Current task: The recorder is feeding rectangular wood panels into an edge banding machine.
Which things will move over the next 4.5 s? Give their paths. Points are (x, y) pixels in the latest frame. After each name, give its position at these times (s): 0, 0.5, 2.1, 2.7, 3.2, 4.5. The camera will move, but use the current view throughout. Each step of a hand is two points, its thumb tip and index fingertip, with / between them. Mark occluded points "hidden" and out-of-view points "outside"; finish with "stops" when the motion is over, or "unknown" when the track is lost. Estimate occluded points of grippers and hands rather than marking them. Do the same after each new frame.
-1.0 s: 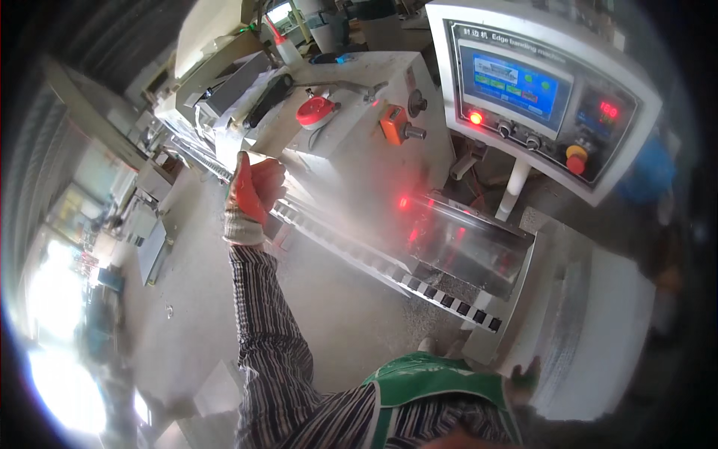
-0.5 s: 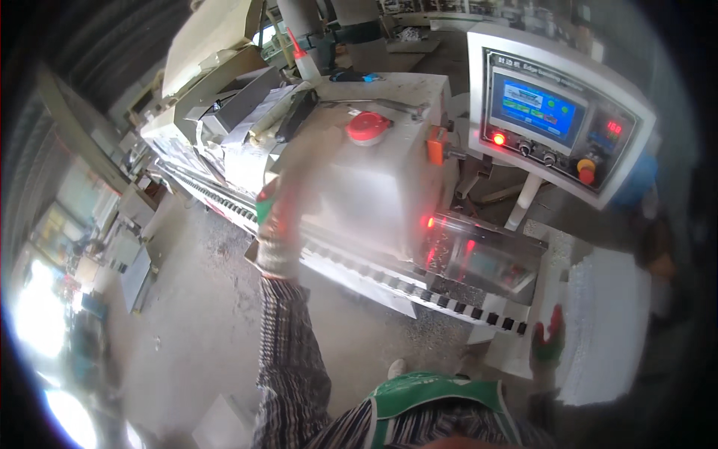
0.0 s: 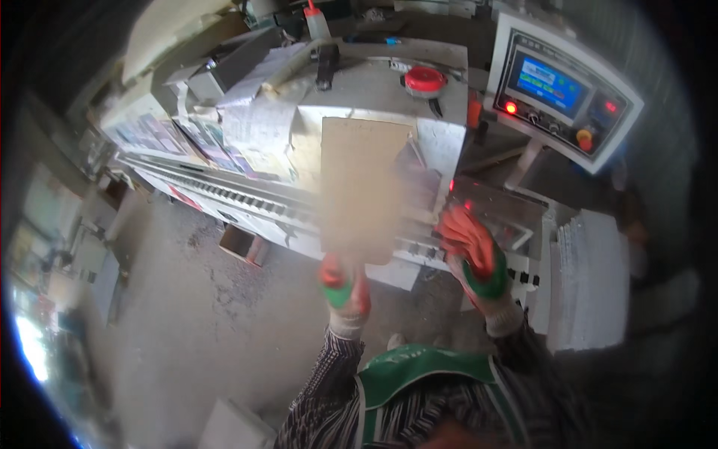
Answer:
beige rectangular wood panel: (362, 189) (381, 236) (388, 238) (391, 233) (385, 200) (529, 257)
left hand: (362, 266)/(344, 250) (391, 306)/(376, 289) (392, 309)/(393, 294) (387, 303)/(391, 291) (369, 271)/(377, 263) (391, 298)/(394, 300)
right hand: (459, 254)/(470, 212) (428, 258)/(424, 234) (432, 262)/(423, 245) (429, 261)/(423, 238) (429, 237)/(421, 206) (498, 384)/(511, 368)

